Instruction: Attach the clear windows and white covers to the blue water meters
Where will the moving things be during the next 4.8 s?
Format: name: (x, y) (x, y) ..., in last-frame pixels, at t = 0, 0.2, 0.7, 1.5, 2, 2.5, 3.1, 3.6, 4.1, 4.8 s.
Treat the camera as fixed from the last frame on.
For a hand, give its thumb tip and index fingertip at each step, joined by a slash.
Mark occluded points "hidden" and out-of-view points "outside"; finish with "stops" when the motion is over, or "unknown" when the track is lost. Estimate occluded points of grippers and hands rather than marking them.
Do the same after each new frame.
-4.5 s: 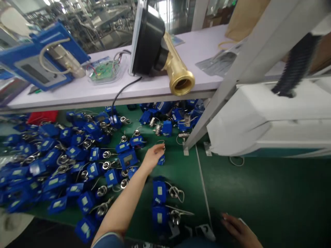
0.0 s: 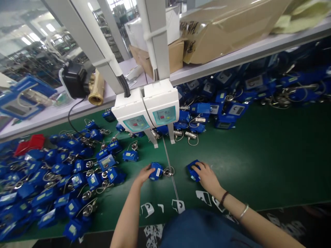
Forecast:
blue water meter: (194, 170) (196, 167) (247, 162) outside hidden hidden hidden outside stops
blue water meter: (153, 172) (156, 170) (228, 160) outside hidden hidden hidden outside stops
blue water meter: (116, 176) (116, 176) hidden hidden hidden (117, 179) (123, 182) (193, 163) (293, 153) outside
blue water meter: (130, 156) (130, 156) (130, 156) (130, 156) (130, 156) (130, 156) (139, 167) (250, 171) (312, 158) outside
right hand: (203, 175)/(192, 167) (204, 172)/(195, 161) (258, 174)/(245, 157) outside unknown

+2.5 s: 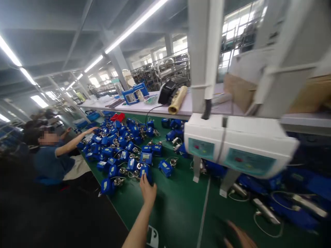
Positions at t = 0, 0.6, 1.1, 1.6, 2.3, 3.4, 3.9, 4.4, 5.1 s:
blue water meter: (147, 174) (149, 181) outside hidden hidden hidden hidden hidden hidden
blue water meter: (165, 167) (169, 181) outside hidden hidden hidden hidden hidden hidden
blue water meter: (146, 158) (146, 158) (146, 158) (146, 158) (146, 158) (146, 158) (146, 158) (148, 159) (175, 202)
left hand: (153, 185)/(147, 173) (147, 189)/(147, 172) (234, 229)/outside unknown

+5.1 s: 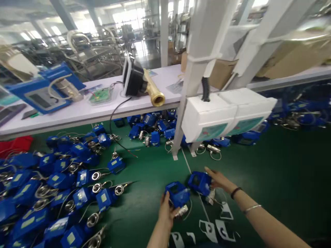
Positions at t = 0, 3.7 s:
blue water meter: (105, 199) (114, 198)
left hand: (167, 194)/(166, 196) (122, 200)/(111, 200)

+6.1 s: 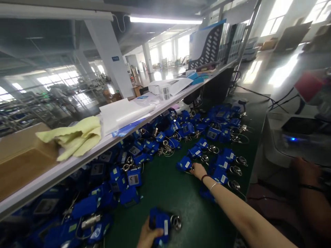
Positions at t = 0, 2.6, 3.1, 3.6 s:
blue water meter: (159, 226) hidden outside hidden

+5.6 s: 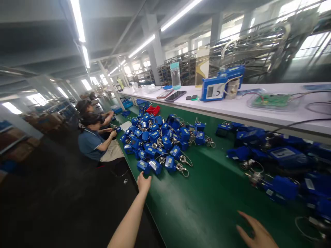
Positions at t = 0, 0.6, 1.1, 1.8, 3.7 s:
blue water meter: (143, 166) (141, 153) (147, 162) (171, 184) hidden
blue water meter: (170, 163) (170, 161) (176, 171) outside hidden
blue water meter: (176, 152) (175, 149) (182, 159) outside hidden
blue water meter: (155, 167) (155, 167) (153, 176) (188, 191) hidden
left hand: (149, 175)/(143, 171) (143, 153)/(140, 152) (149, 163)/(144, 162) (177, 183)/(165, 184) unknown
right hand: (229, 220)/(230, 207) (177, 168)/(177, 158) (188, 179)/(183, 174) outside unknown

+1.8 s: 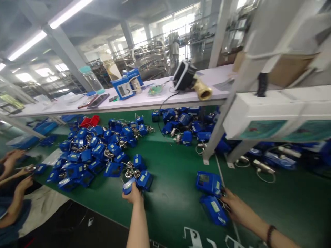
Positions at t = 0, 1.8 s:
blue water meter: (208, 183) outside
blue water meter: (145, 180) outside
left hand: (134, 180)/(125, 191) outside

